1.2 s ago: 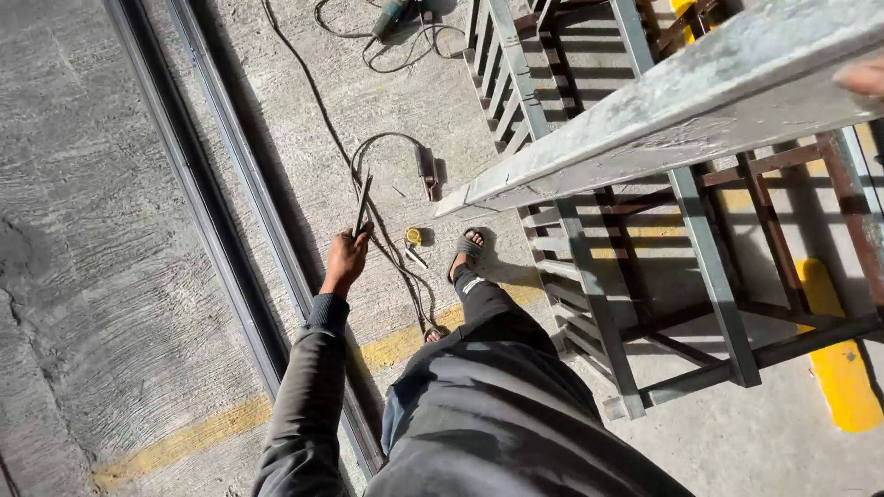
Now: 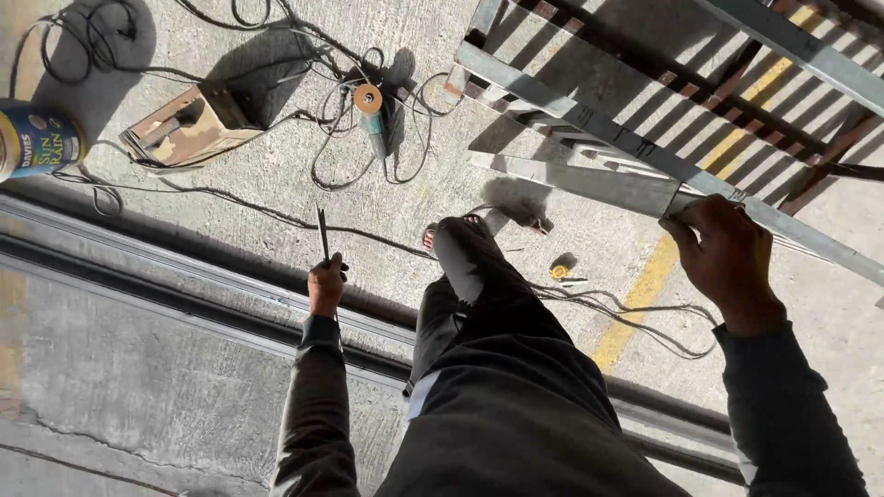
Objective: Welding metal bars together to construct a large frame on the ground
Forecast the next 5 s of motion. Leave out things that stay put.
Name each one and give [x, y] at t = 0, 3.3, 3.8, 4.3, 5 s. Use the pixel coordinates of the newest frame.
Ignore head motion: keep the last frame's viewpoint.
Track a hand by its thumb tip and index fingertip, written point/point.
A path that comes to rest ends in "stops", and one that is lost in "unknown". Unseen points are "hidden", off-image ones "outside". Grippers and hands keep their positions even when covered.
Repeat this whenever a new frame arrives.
gray galvanized rectangular metal tube: [580, 182] hidden hidden hidden [489, 134]
bundle of welding rods: [325, 242] [465, 72] [473, 74] [479, 60] [477, 66]
left hand: [339, 254]/[349, 270] [469, 62]/[475, 57] [471, 55]/[481, 54] [478, 46]/[488, 49] [478, 51]/[484, 49]

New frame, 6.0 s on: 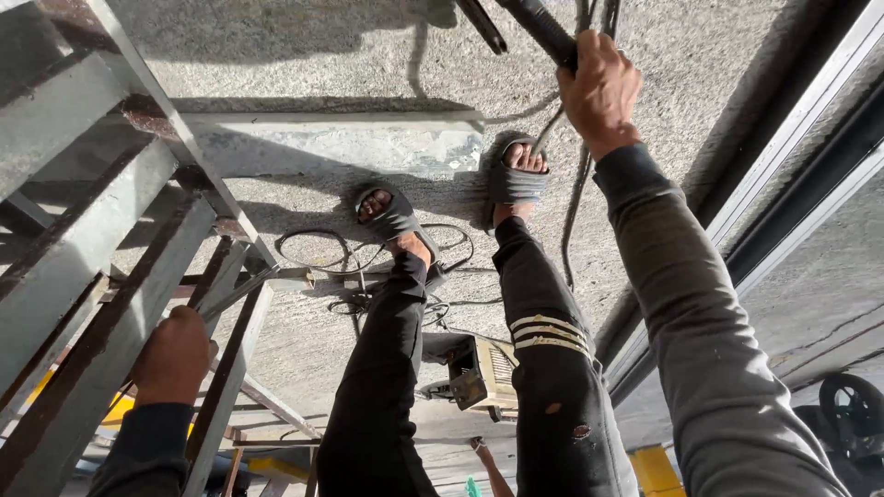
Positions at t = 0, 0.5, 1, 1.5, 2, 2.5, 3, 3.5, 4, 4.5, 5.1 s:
bundle of welding rods: [221, 304] [228, 285] [301, 293] outside hidden hidden hidden hidden hidden hidden hidden
welding electrode holder with black handle: [532, 21] outside [665, 79] hidden hidden hidden hidden hidden hidden hidden hidden
left hand: [210, 341]/[182, 321] [196, 300]/[197, 317] [322, 282]/[322, 293] outside unknown
right hand: [569, 49]/[581, 47] [566, 45]/outside [664, 115]/[658, 51] unknown

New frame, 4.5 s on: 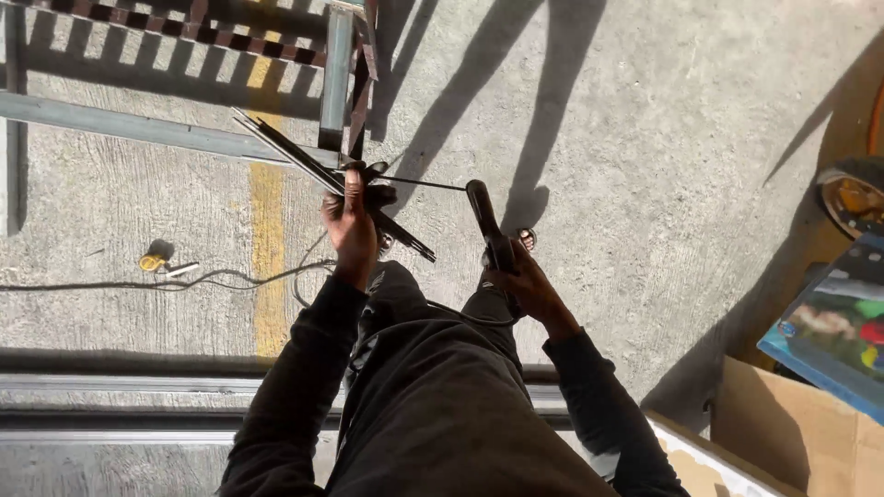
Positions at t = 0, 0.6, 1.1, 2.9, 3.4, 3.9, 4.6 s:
bundle of welding rods: [336, 186] [439, 309] [413, 366] [5, 442] outside outside outside
welding electrode holder with black handle: [492, 237] [782, 66] [606, 169] outside outside outside outside
single welding rod: [394, 179] outside [512, 2] hidden hidden outside hidden
left hand: [351, 173]/[363, 179] [445, 296]/[452, 290] [404, 354]/[414, 351] [11, 439]/[32, 442] outside outside outside
right hand: [486, 271]/[490, 250] [789, 73]/[753, 75] [631, 165]/[587, 163] outside unknown

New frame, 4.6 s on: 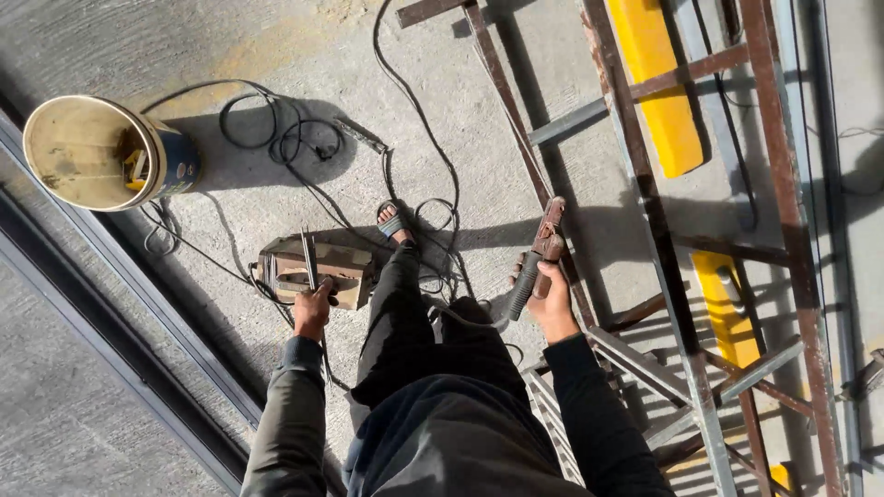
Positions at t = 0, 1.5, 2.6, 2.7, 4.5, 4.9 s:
bundle of welding rods: [312, 273] [392, 104] hidden hidden outside outside
welding electrode holder with black handle: [540, 255] [544, 135] [588, 76] [589, 85] hidden hidden
single welding rod: hidden [508, 67] [520, 18] [519, 16] hidden hidden
metal grounding bar on a cable: [360, 134] [410, 64] outside outside outside outside
left hand: [330, 282]/[337, 297] [417, 106]/[412, 115] unknown
right hand: [540, 262]/[527, 251] [539, 156]/[541, 138] [582, 83]/[577, 86] [583, 92]/[580, 91] unknown

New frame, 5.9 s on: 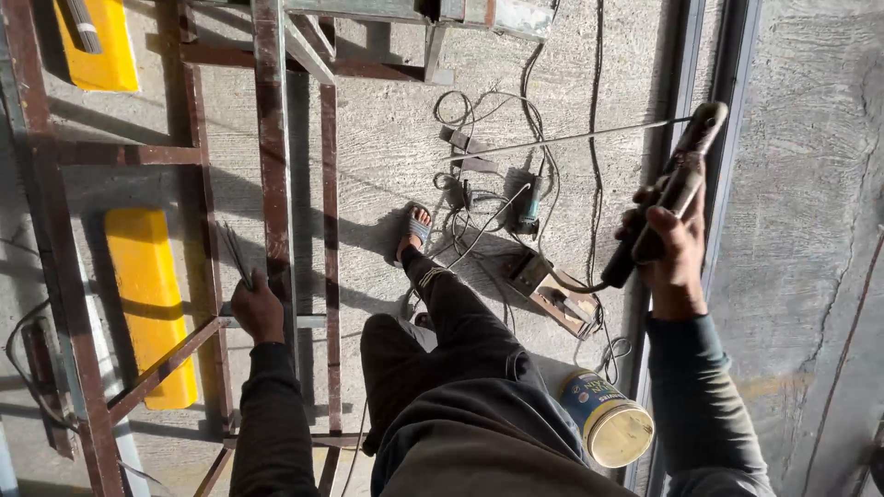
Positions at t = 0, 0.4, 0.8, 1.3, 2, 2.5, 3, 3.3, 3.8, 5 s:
bundle of welding rods: [240, 265] [412, 150] [472, 135] [464, 99] [430, 100] [360, 109] [259, 171] [260, 163] [256, 152] [252, 147]
welding electrode holder with black handle: [670, 193] [518, 208] [497, 210] [478, 226] [463, 239] [471, 246] [549, 157] [485, 98] [475, 112] [461, 106]
single welding rod: [566, 138] [377, 146] [391, 88] outside outside [402, 48] [515, 38] [465, 37] [458, 54] [449, 43]
left hand: [257, 270]/[267, 284] [445, 171]/[443, 168] [477, 134]/[482, 136] [473, 108]/[481, 119] [454, 108]/[463, 120] [385, 124]/[398, 135] [280, 166]/[258, 176] [277, 157]/[262, 177] [274, 153]/[260, 174] [271, 152]/[256, 172]
right hand: [650, 208]/[686, 157] [500, 247]/[528, 182] [478, 241]/[476, 216] [449, 229]/[450, 211] [429, 258]/[426, 223] [458, 241]/[451, 243] [508, 183]/[580, 130] [470, 137]/[509, 82] [460, 147]/[499, 99] [444, 148]/[482, 93]

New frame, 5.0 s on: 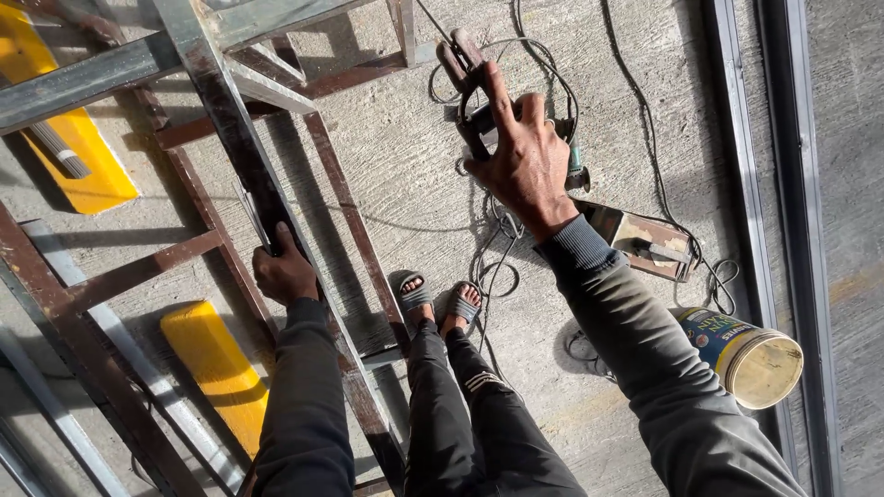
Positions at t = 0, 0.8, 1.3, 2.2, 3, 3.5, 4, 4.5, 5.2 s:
welding electrode holder with black handle: [474, 94] [461, 102] [457, 106] [459, 96] [455, 102] stops
right hand: [469, 153]/[497, 67] [457, 147]/[481, 72] [458, 152]/[476, 76] [453, 144]/[484, 70] [457, 158]/[480, 78] [454, 144]/[475, 77] [455, 145]/[476, 80] [458, 156]/[477, 79] [450, 146]/[473, 76]

